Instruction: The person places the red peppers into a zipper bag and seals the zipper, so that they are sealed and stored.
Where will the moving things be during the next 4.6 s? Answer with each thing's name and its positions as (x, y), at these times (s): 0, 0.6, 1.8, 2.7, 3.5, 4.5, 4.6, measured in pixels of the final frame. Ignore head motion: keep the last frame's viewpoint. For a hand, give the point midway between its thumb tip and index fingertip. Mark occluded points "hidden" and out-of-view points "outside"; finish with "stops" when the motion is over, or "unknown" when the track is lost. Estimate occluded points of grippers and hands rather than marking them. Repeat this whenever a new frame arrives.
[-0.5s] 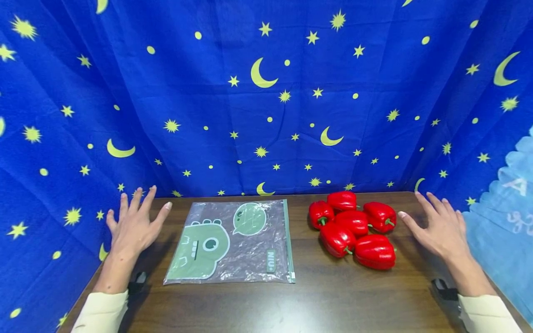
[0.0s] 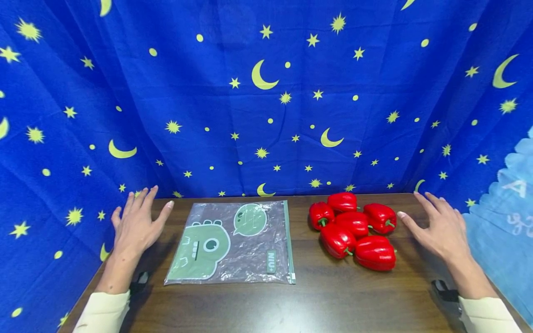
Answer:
left hand: (160, 195) (163, 196) (186, 199) (212, 206) (242, 208) (267, 215) (269, 216)
right hand: (408, 204) (405, 204) (385, 208) (367, 213) (351, 213) (324, 204) (322, 204)

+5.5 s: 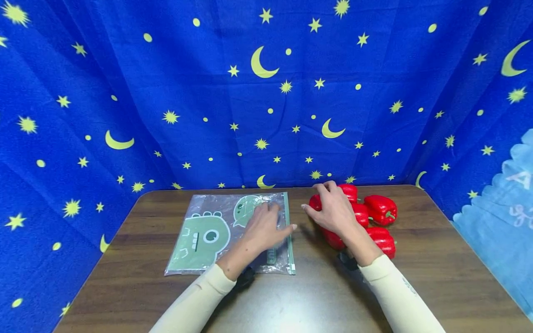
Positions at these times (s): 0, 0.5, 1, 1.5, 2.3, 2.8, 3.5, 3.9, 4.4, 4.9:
clear zipper bag with green cartoon print: (234, 233) (234, 233) (234, 233) (233, 233) (231, 229) (237, 222) (247, 214) (252, 209) (255, 205) (254, 205)
red bell pepper: (319, 205) (319, 205) (319, 205) (319, 206) (318, 199) (315, 191) (319, 178) (313, 175) (310, 171) (304, 180)
left hand: (285, 216) (288, 219) (288, 225) (284, 225) (279, 215) (281, 204) (286, 192) (287, 185) (286, 180) (282, 174)
right hand: (308, 197) (308, 204) (310, 205) (312, 206) (309, 199) (307, 192) (313, 172) (310, 165) (309, 161) (300, 172)

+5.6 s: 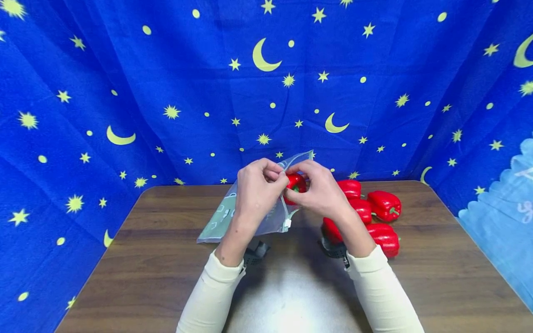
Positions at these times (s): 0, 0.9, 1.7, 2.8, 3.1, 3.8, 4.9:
red bell pepper: (294, 189) (256, 220) (259, 220) stops
red bell pepper: (336, 229) (336, 229) (336, 229) (337, 228) (336, 229) (335, 223) (336, 194)
right hand: (284, 183) (292, 180) (321, 185) (330, 227) (330, 231) (330, 222) (332, 189)

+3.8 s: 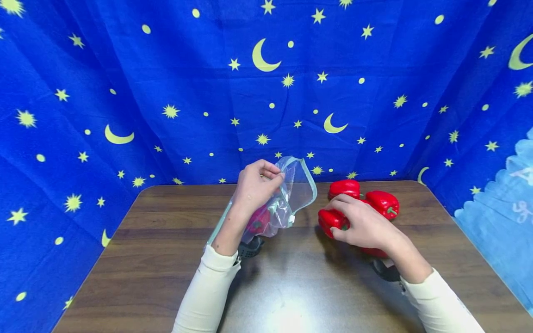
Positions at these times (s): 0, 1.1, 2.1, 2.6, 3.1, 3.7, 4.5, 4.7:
red bell pepper: (334, 222) (335, 194) (305, 184) (298, 185) (287, 205) (280, 210) stops
right hand: (328, 222) (330, 188) (299, 180) (288, 182) (287, 184) (306, 185) (337, 207) (345, 213)

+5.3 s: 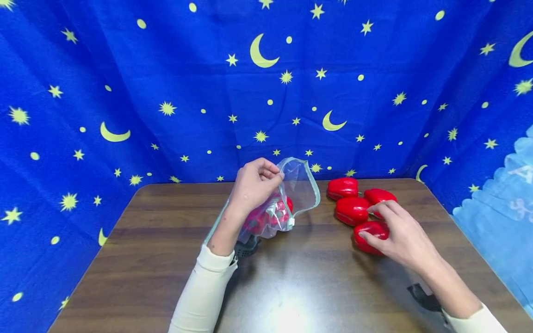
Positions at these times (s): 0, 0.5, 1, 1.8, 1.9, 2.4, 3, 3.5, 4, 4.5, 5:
red bell pepper: (373, 237) (373, 237) (373, 236) (370, 238) (369, 237) (365, 233) (354, 212) (343, 196) (321, 188) (303, 186) (299, 186)
right hand: (364, 224) (369, 231) (367, 236) (364, 238) (363, 236) (360, 231) (351, 211) (339, 194) (318, 185) (299, 182) (293, 180)

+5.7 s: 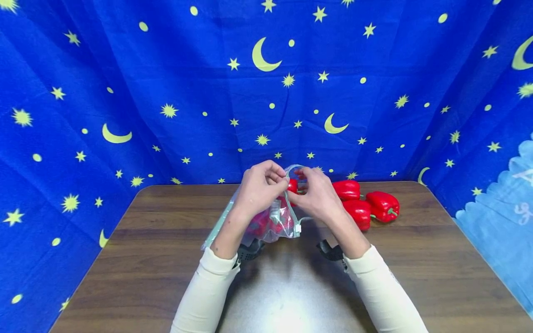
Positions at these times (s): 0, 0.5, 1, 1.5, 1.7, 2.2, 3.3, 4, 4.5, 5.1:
red bell pepper: (291, 190) (275, 203) (274, 204) (275, 204) (275, 204) (275, 200) (276, 195) stops
red bell pepper: (355, 214) (355, 214) (355, 214) (355, 214) (355, 214) (355, 214) (352, 215) (351, 214) (352, 206) (339, 201)
left hand: (285, 178) (283, 178) (282, 178) (283, 178) (281, 177) (277, 176) (272, 177) stops
right hand: (289, 183) (299, 186) (317, 187) (335, 193) (341, 197) (351, 206) (351, 215) (350, 213) (352, 206) (340, 202)

